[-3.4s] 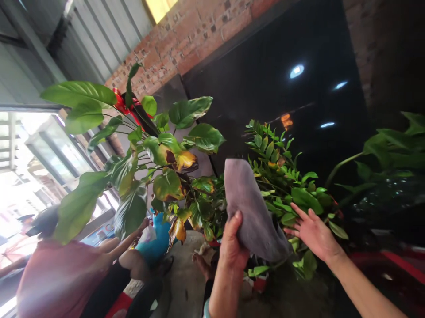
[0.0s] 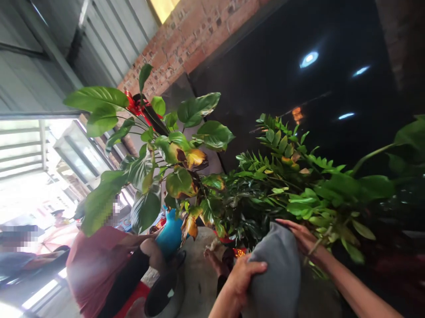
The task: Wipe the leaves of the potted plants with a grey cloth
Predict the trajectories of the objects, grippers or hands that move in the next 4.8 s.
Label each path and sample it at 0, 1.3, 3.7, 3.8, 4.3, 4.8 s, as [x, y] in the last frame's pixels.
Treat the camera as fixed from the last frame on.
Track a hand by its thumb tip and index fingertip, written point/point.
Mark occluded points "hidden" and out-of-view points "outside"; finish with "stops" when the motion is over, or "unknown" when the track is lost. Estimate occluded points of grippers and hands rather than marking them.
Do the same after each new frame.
grey cloth: [276, 269] [214, 228] [239, 227] [226, 213] [221, 224] [215, 229]
left hand: [267, 260]/[267, 256] [212, 234]/[210, 230] [227, 226]/[228, 222] [220, 216]/[219, 214] [217, 228]/[217, 226] [211, 230]/[210, 228]

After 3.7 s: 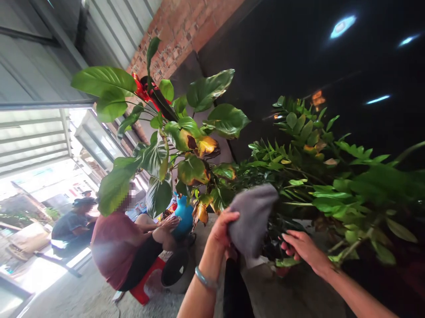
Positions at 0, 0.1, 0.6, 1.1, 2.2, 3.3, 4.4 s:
grey cloth: [251, 218] [237, 203] [232, 214] [225, 219] [219, 212] [229, 213] [267, 215]
left hand: [239, 216]/[239, 212] [231, 206]/[230, 204] [228, 218]/[227, 215] [222, 220]/[221, 217] [212, 213]/[211, 211] [224, 215]/[224, 215] [253, 217]/[256, 211]

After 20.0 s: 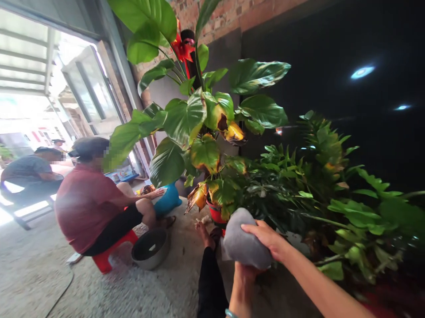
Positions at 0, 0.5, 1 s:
grey cloth: [246, 240] [256, 257] [266, 260]
left hand: [244, 233]/[249, 230] [239, 232]/[251, 233] [256, 251]/[257, 254]
right hand: [239, 226]/[242, 228] [255, 245]/[253, 244] [266, 258]/[258, 253]

